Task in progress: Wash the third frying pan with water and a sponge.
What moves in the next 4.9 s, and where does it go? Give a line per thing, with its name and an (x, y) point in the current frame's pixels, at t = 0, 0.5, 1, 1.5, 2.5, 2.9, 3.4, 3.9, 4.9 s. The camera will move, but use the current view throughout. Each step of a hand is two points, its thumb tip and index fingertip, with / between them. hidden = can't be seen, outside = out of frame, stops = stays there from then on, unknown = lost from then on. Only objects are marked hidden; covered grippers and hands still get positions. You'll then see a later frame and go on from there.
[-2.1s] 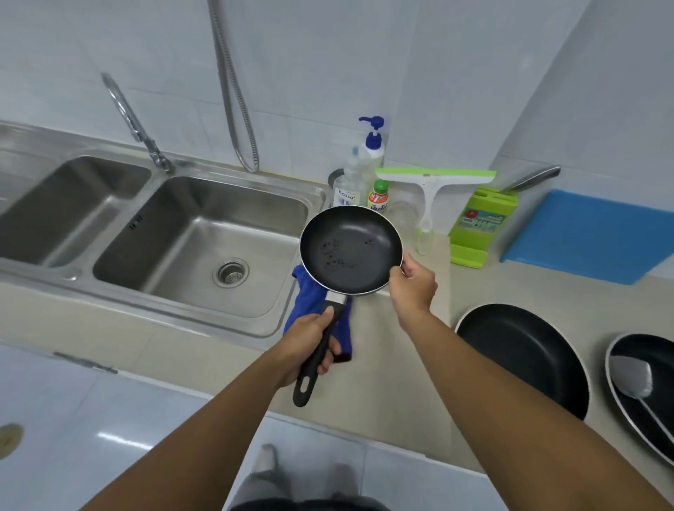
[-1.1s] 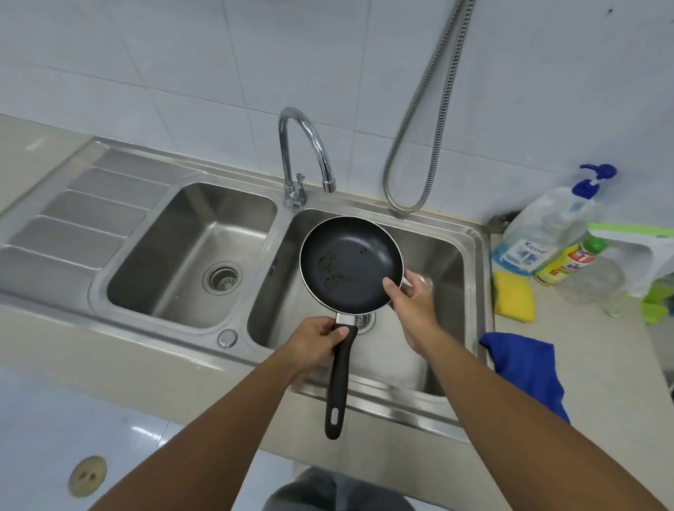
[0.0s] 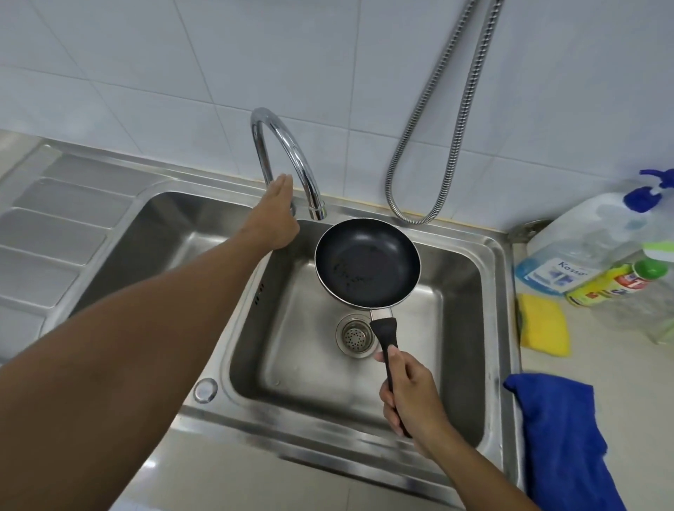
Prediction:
small black frying pan: (368, 263) (349, 261) (345, 254) (348, 256) (345, 267) (338, 267) (330, 271) (340, 273) (353, 282)
yellow sponge: (543, 325) (543, 325) (543, 325) (543, 325) (379, 204) (300, 189) (321, 217) (366, 283) (324, 262)
left hand: (283, 218)/(287, 184) (272, 236)/(280, 203) (329, 295)/(338, 325) (349, 327)/(357, 335) (330, 327)/(333, 354) (319, 325)/(323, 350) (314, 327)/(316, 349) (314, 331)/(317, 356) (319, 338)/(321, 356)
right hand: (392, 348)/(375, 361) (379, 345)/(363, 360) (375, 336)/(358, 360) (406, 362)/(382, 364) (380, 228)/(365, 200) (304, 216)/(279, 202) (327, 231)/(325, 209) (370, 295)/(370, 291) (325, 273)/(318, 261)

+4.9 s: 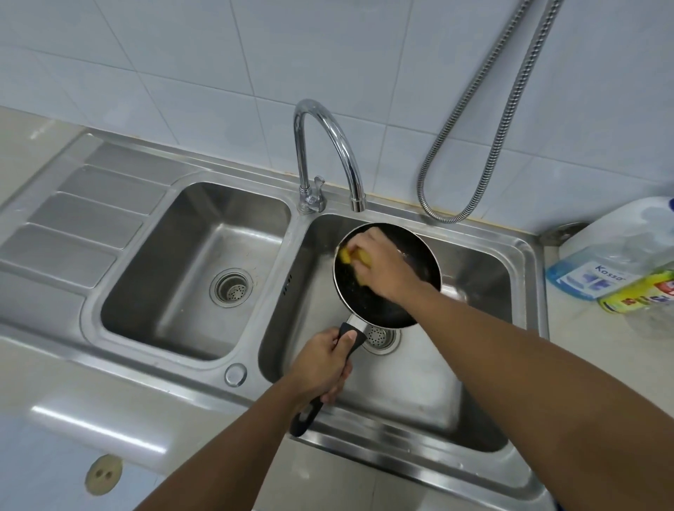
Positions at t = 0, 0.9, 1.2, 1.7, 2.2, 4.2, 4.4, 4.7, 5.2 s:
small black frying pan: (386, 276) (359, 268) (381, 278) (384, 277) (399, 282) (358, 262) (359, 263) (362, 261) (373, 258)
yellow sponge: (355, 256) (354, 302) (377, 254) (373, 266) hidden hidden hidden (579, 329) (579, 329)
left hand: (351, 330)/(352, 348) (328, 324)/(327, 348) (345, 331)/(343, 355) (349, 332)/(347, 355) (362, 337)/(361, 364) (330, 318)/(328, 343) (330, 320)/(327, 345) (332, 321)/(332, 343) (340, 315)/(342, 331)
right hand: (356, 266)/(350, 255) (358, 308)/(353, 306) (379, 266)/(378, 253) (362, 265)/(373, 265) (382, 261)/(384, 280) (322, 186)/(321, 178) (335, 199)/(323, 191) (337, 282)/(330, 251) (351, 295)/(349, 275)

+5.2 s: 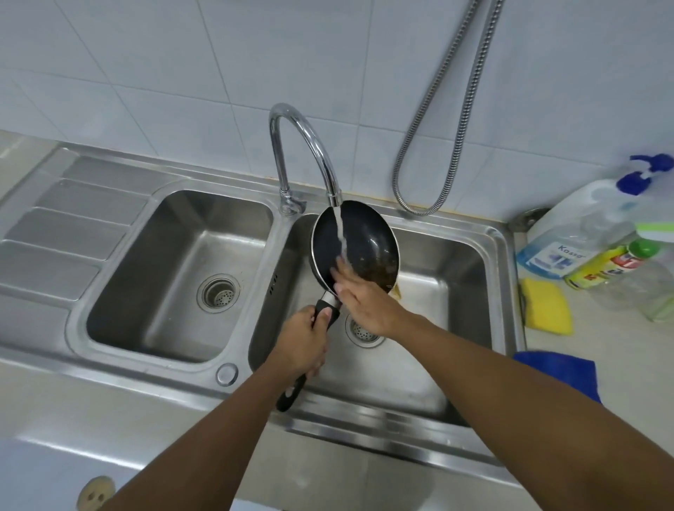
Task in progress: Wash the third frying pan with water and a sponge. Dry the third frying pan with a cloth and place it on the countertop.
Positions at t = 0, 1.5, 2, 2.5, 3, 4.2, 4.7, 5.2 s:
small black frying pan: (355, 251) (354, 255) (374, 264) (347, 262) (346, 267) (414, 260) (472, 298) (489, 303)
blue cloth: (563, 376) (563, 376) (563, 376) (563, 376) (563, 376) (563, 376) (606, 440) (515, 325)
left hand: (326, 307)/(329, 323) (324, 311)/(327, 325) (339, 315)/(341, 329) (320, 314)/(323, 333) (318, 318)/(322, 335) (386, 326)/(388, 339) (443, 365)/(433, 379) (442, 368)/(437, 371)
right hand: (336, 288)/(333, 270) (336, 294)/(325, 279) (355, 269)/(362, 244) (368, 236)/(379, 254) (322, 205)/(300, 193) (475, 374)/(462, 335) (541, 400)/(547, 373) (457, 286)/(452, 266)

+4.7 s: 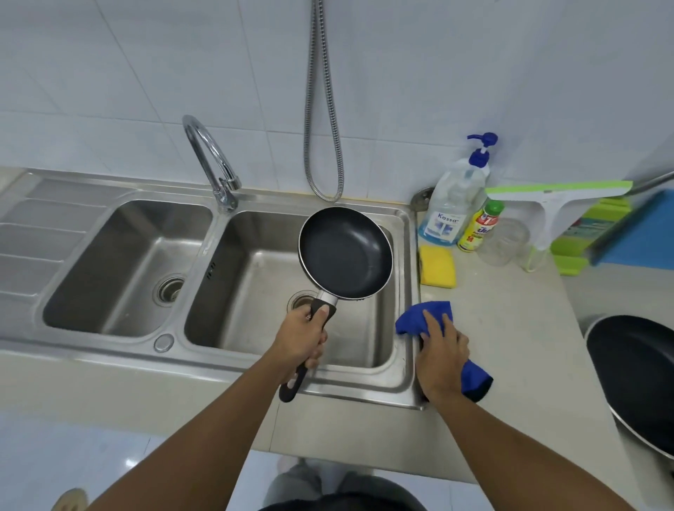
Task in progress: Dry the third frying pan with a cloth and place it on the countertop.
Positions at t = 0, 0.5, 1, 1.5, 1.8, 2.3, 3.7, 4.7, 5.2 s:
small black frying pan: (345, 253) (357, 254) (354, 253) (346, 249) (349, 245) (343, 234) (351, 262) (328, 232) (334, 239)
blue cloth: (442, 346) (342, 255) (390, 238) (356, 253) (330, 255) (368, 275) (379, 240) (362, 280) (410, 254)
left hand: (324, 306)/(323, 322) (321, 307)/(322, 313) (313, 303)/(318, 308) (309, 299)/(312, 307) (312, 297)/(313, 307) (310, 288)/(315, 300) (311, 314)/(306, 329) (311, 283)/(313, 297) (311, 290)/(310, 307)
right hand: (426, 338)/(430, 317) (336, 245)/(333, 231) (380, 247)/(366, 231) (358, 267)/(343, 253) (338, 265)/(320, 248) (362, 268)/(357, 265) (367, 245)/(349, 240) (364, 290)/(361, 260) (407, 263)/(392, 246)

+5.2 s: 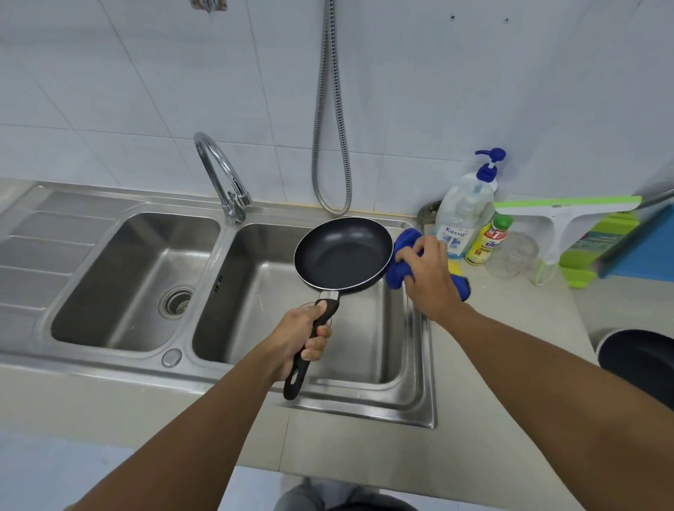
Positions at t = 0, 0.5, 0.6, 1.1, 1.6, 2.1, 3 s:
small black frying pan: (343, 254) (342, 241) (346, 249) (382, 273) (410, 283) (491, 315) (553, 349)
blue cloth: (419, 269) (389, 319) (413, 333) (460, 359) (454, 364) stops
left hand: (321, 305)/(320, 323) (326, 295)/(331, 308) (327, 301)/(329, 317) (362, 329)/(362, 342) (394, 342)/(396, 363) (493, 397)/(481, 398) (584, 433)/(566, 433)
right hand: (416, 277)/(401, 261) (385, 311)/(379, 294) (401, 314)/(397, 302) (433, 361)/(451, 328) (470, 290)/(458, 284) (548, 339)/(530, 319) (608, 360)/(596, 342)

